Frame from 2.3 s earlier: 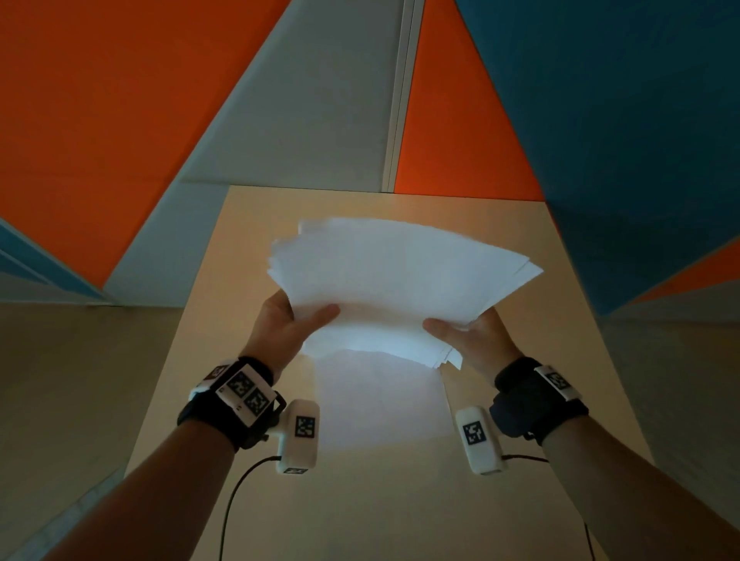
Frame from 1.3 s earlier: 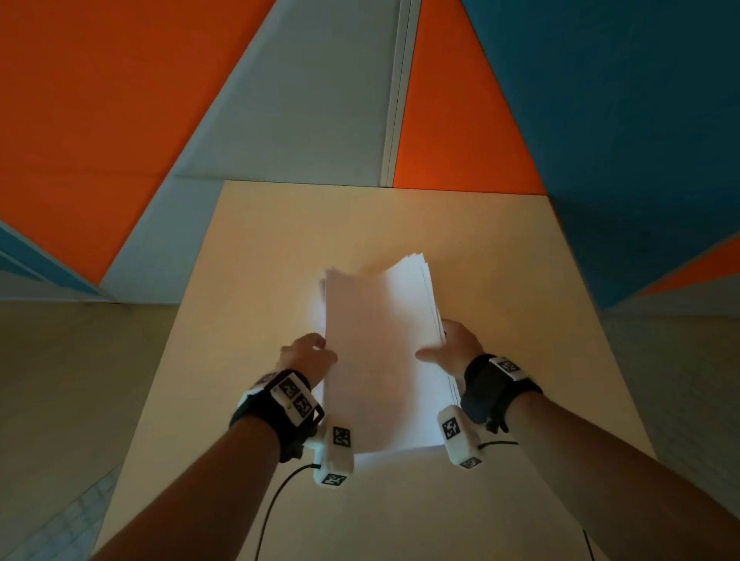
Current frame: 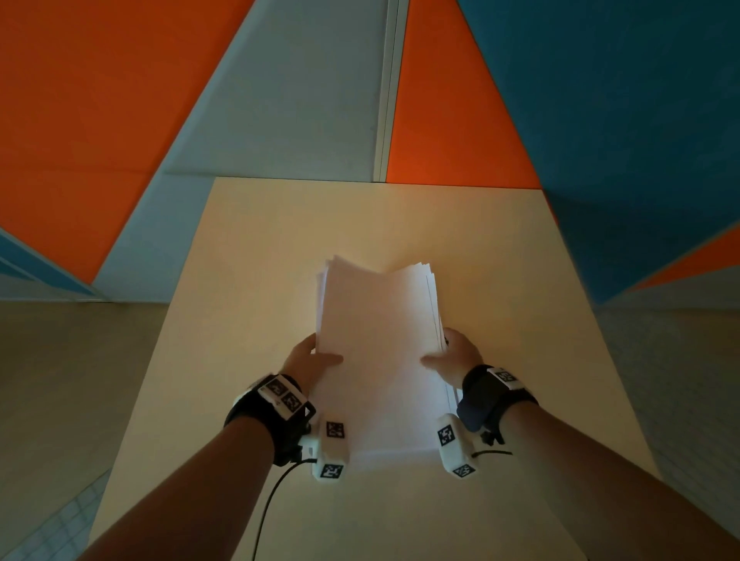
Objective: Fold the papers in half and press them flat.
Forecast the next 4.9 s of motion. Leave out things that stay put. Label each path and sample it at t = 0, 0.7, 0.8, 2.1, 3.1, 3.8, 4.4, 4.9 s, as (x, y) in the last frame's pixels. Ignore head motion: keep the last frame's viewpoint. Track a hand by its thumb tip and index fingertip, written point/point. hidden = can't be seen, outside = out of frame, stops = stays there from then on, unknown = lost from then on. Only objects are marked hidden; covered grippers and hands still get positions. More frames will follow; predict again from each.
stack of white paper: (380, 356) (385, 251) (383, 256) (376, 281) (375, 286) (360, 304) (377, 298) (382, 267)
left hand: (344, 361)/(337, 340) (321, 289)/(323, 259) (312, 288)/(315, 261) (332, 250)/(290, 215) (298, 214)/(293, 219) (451, 247)/(434, 250) (450, 314)/(447, 254) (373, 223)/(369, 211)
right hand: (419, 356)/(441, 330) (425, 288)/(433, 269) (420, 290)/(429, 280) (408, 302)/(435, 260) (406, 311)/(427, 273) (389, 323)/(398, 297) (403, 298)/(413, 287) (425, 305)/(437, 302)

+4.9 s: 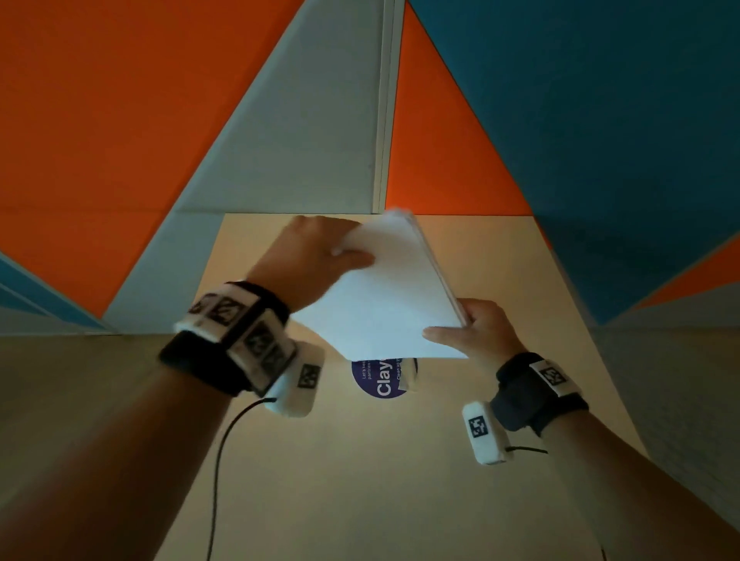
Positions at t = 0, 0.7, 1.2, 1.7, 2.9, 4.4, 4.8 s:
stack of white paper: (382, 295) (388, 342) (384, 343) (381, 333) (379, 320) (390, 337) (391, 341)
left hand: (372, 255)/(368, 245) (310, 309)/(314, 309) (298, 291)/(299, 293) (302, 278)/(300, 280) (285, 259)/(305, 271) (325, 356)/(317, 354) (315, 364)/(316, 356)
right hand: (424, 330)/(435, 326) (442, 348)/(448, 327) (436, 350)/(443, 326) (435, 343)/(442, 320) (434, 335)/(443, 316) (432, 361)/(442, 342) (440, 355)/(445, 346)

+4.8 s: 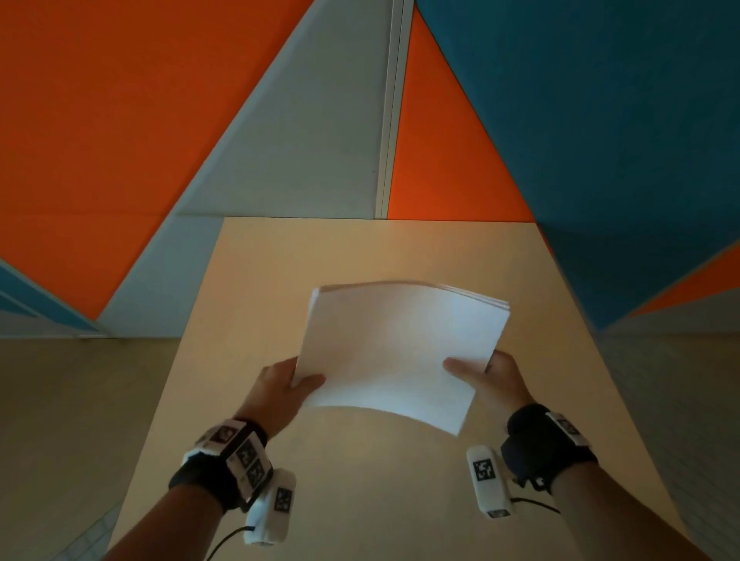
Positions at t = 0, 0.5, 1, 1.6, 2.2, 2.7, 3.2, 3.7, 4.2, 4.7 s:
stack of white paper: (397, 350) (382, 347) (396, 323) (397, 338) (397, 336) (397, 333) (397, 334) (396, 333) (400, 326) (401, 335)
left hand: (320, 373)/(321, 365) (327, 316)/(344, 309) (353, 343)/(349, 326) (364, 338)/(345, 309) (311, 283)/(338, 289) (331, 276)/(342, 284) (345, 279)/(341, 284) (358, 304)/(337, 279) (349, 348)/(348, 343) (346, 363)/(345, 356)
right hand: (447, 365)/(452, 355) (423, 335)/(421, 284) (444, 333)/(442, 320) (426, 352)/(437, 328) (426, 353)/(441, 329) (495, 279)/(466, 287) (483, 290)/(467, 286) (433, 356)/(436, 340) (430, 352)/(437, 336) (431, 362)/(435, 348)

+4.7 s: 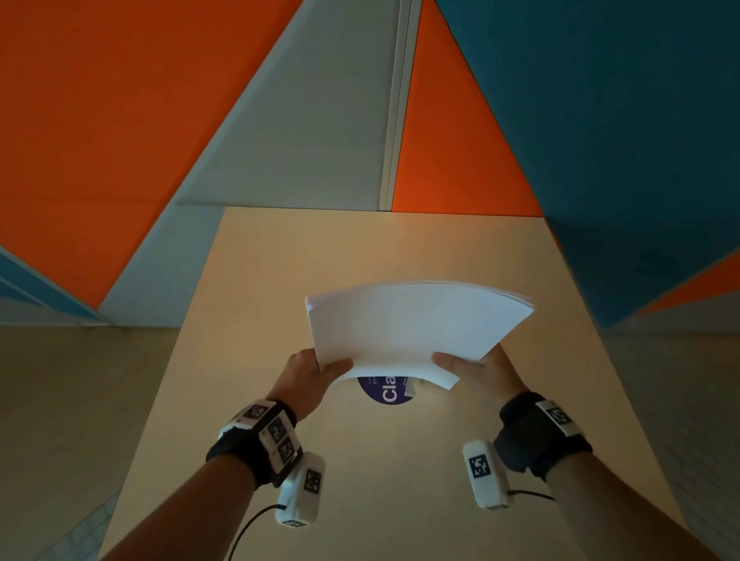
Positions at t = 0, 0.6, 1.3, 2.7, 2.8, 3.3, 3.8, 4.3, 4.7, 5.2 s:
stack of white paper: (405, 331) (406, 296) (393, 361) stops
left hand: (347, 359)/(347, 351) (340, 351)/(344, 349) (352, 408)/(347, 411) (332, 399)/(330, 403) (332, 400)/(330, 404) (341, 347)/(329, 322) (345, 339)/(338, 319) (332, 384)/(338, 385) (331, 413)/(334, 420) (324, 409)/(327, 405)
right hand: (435, 360)/(439, 346) (440, 349)/(446, 346) (430, 395)/(442, 385) (468, 402)/(465, 400) (466, 397)/(463, 399) (469, 332)/(458, 328) (450, 317)/(438, 310) (471, 380)/(466, 376) (467, 406)/(459, 408) (468, 413)/(459, 419)

